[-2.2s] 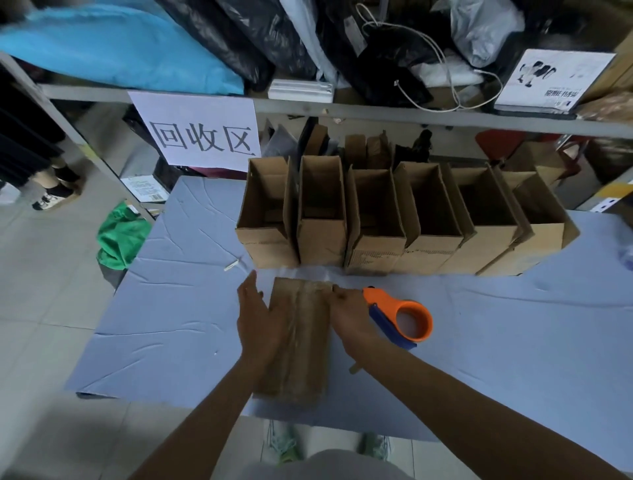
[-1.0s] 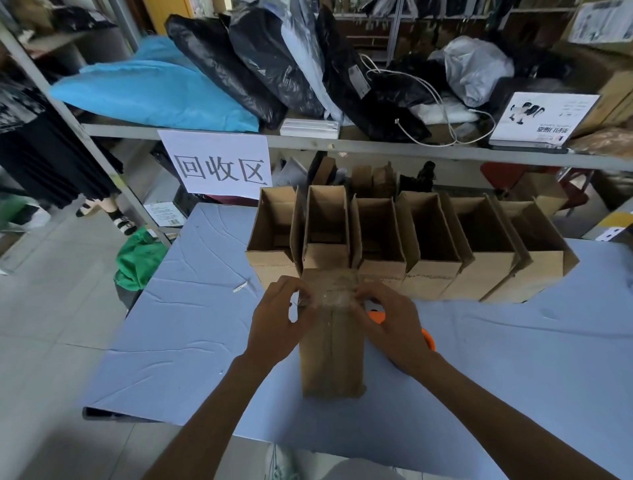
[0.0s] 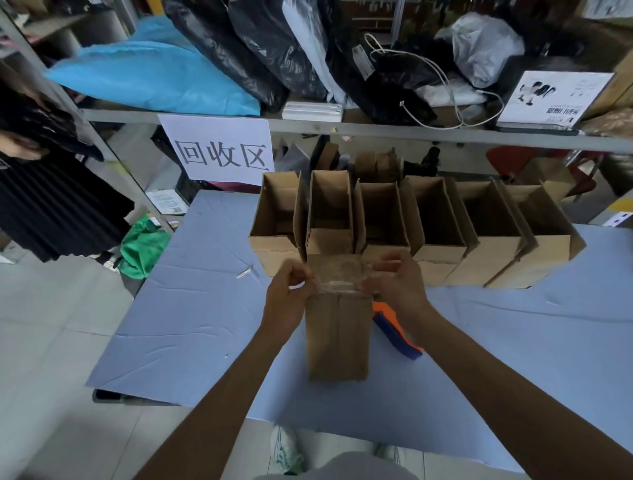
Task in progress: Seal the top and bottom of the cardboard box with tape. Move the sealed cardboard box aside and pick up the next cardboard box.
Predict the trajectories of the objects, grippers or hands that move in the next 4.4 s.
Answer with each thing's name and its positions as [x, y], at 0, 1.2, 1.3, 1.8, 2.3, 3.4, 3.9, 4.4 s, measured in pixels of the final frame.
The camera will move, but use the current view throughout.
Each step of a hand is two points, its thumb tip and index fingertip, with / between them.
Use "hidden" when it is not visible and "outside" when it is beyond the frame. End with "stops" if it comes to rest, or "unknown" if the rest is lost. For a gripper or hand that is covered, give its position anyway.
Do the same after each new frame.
brown cardboard box: [337, 318] [337, 315] [337, 315] [336, 311] [455, 312] [622, 287] [576, 248] [571, 244]
left hand: [313, 281]/[311, 271] [315, 270]/[312, 263] [315, 271]/[312, 260] [346, 300]/[318, 264] [490, 306]/[460, 245] outside unknown
right hand: [356, 284]/[371, 265] [343, 271]/[355, 270] [346, 268]/[351, 271] [353, 319]/[358, 288] [511, 314]/[513, 288] outside outside outside

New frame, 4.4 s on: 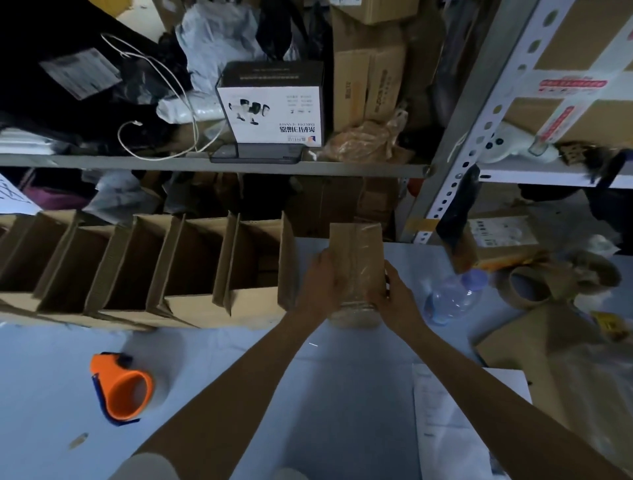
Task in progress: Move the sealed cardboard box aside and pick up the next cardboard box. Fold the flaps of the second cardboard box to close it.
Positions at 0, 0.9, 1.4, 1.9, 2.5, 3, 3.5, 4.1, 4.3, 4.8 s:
brown cardboard box: [259, 269] [244, 351] [151, 446] outside outside outside outside outside outside outside
left hand: [284, 249]/[272, 254] [249, 386]/[255, 368] [96, 434]/[75, 397] outside outside outside outside outside outside outside
right hand: [366, 284]/[378, 259] [272, 299]/[296, 276] [220, 386]/[225, 368] [5, 408]/outside outside outside outside outside/[1, 387] outside/[12, 363] outside

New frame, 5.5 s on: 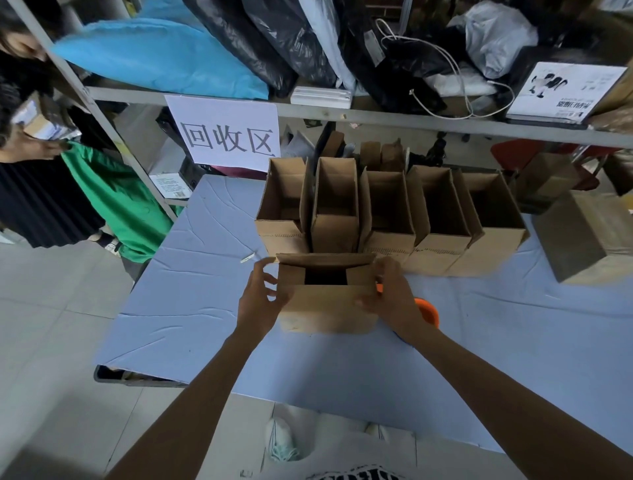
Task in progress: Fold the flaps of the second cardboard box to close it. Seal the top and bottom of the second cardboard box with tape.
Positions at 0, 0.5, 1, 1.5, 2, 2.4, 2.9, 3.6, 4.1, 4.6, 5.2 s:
brown cardboard box: [325, 294] [326, 297] [330, 302] [332, 299] [358, 314] [406, 322] stops
orange and blue tape dispenser: [420, 313] [420, 313] [420, 313] [408, 306] [422, 266] [415, 275] [415, 278] [412, 280] [408, 284] [406, 283] [402, 287]
left hand: [294, 289]/[278, 260] [291, 275]/[284, 282] [296, 277]/[282, 282] [298, 282]/[284, 285] [322, 296]/[306, 292] [355, 287]/[347, 292] [365, 260]/[366, 267] [364, 278]/[364, 273] [353, 278]/[363, 279] [356, 273]/[358, 277] [347, 282]/[353, 283]
right hand: [357, 296]/[370, 263] [363, 294]/[365, 278] [380, 291]/[377, 284] [393, 316]/[417, 295] [420, 285]/[433, 280] [411, 297]/[411, 268] [414, 297]/[407, 264] [414, 299]/[406, 266] [408, 297]/[405, 266] [406, 297]/[402, 264] [405, 307]/[398, 270]

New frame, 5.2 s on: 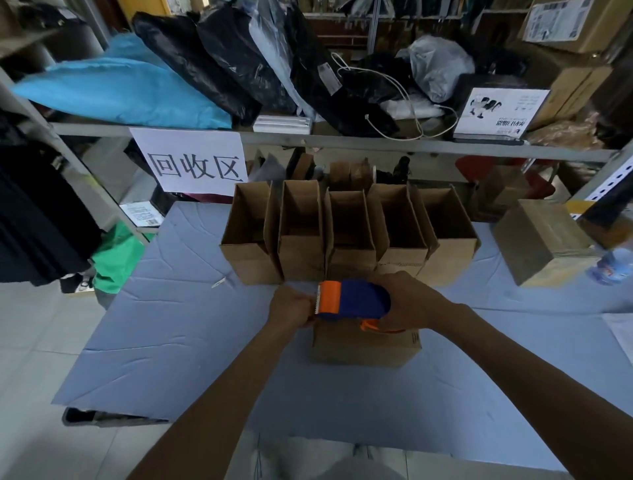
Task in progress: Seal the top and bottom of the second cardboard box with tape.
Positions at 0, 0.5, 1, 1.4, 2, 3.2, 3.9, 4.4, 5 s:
orange and blue tape dispenser: [356, 302] [374, 307] [373, 300] [372, 303] [365, 307] [366, 302] stops
left hand: [311, 301]/[316, 301] [304, 309]/[304, 314] [310, 306]/[308, 313] [310, 305]/[307, 311] [311, 316]/[308, 319] [312, 319]/[306, 325] [317, 320]/[306, 322] [296, 335]/[295, 330] [296, 315]/[297, 306]
right hand: [364, 321]/[357, 285] [370, 325]/[374, 289] [365, 308]/[368, 279] [362, 309]/[365, 278] [357, 319]/[359, 287] [357, 311]/[359, 279] stops

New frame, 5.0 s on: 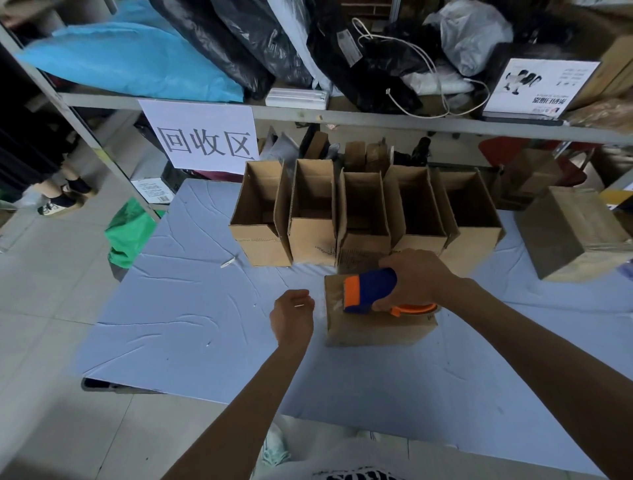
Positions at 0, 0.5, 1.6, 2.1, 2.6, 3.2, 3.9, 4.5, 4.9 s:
brown cardboard box: [379, 318] [380, 318] [340, 316] [343, 310] [322, 303] [328, 299] stops
orange and blue tape dispenser: [377, 291] [378, 290] [347, 289] [398, 292] [375, 290] [378, 289] [380, 289] [422, 297] [412, 308]
left hand: [305, 300]/[306, 291] [332, 296]/[329, 316] [294, 292]/[284, 300] [292, 292]/[285, 304] [321, 297]/[323, 292] [332, 292]/[344, 296] [333, 294]/[342, 293] [338, 293]/[348, 293] [338, 297]/[348, 295]
right hand: [367, 301]/[374, 268] [367, 300]/[373, 267] [342, 301]/[342, 269] [394, 308]/[387, 272] [371, 304]/[369, 271] [377, 306]/[371, 275] [378, 300]/[375, 274] [423, 312]/[415, 282] [409, 305]/[404, 294]

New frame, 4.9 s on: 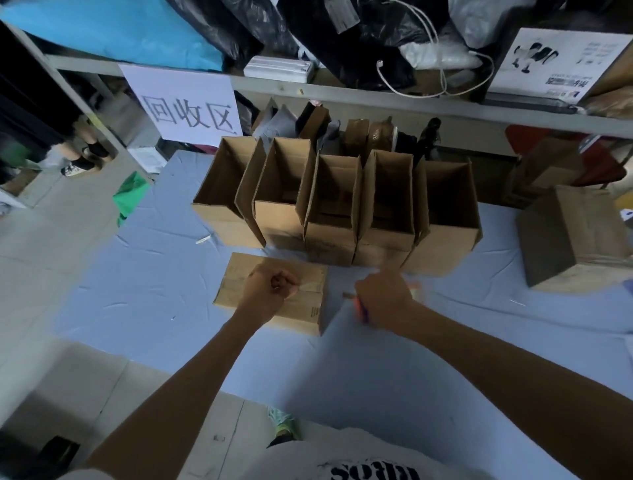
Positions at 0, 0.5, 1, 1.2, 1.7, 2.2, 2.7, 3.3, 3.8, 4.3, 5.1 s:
brown cardboard box: [271, 294] [269, 293] [273, 293] [270, 293] [271, 295] [271, 299] [270, 301] [270, 301] [252, 319] [258, 318] [253, 312]
orange and blue tape dispenser: [366, 308] [374, 292] [377, 301] [377, 301] [377, 301] [377, 301] [377, 301] [377, 301] [377, 301] [377, 301] [369, 299]
left hand: [288, 289]/[298, 288] [305, 288]/[294, 288] [244, 276]/[227, 258] [243, 275]/[222, 266] [243, 274]/[224, 267] [238, 275]/[229, 268] [221, 276]/[230, 281] [233, 276]/[227, 271] [258, 288]/[252, 250] [275, 322]/[248, 269] [291, 321]/[273, 267]
right hand: [362, 304]/[360, 291] [375, 320]/[367, 276] [312, 285]/[321, 304] [310, 288]/[319, 311] [310, 288]/[326, 269] [318, 297]/[323, 316] [316, 286]/[323, 308] [314, 294]/[322, 308] [306, 304]/[300, 310] [287, 308]/[297, 284] [360, 325]/[380, 298]

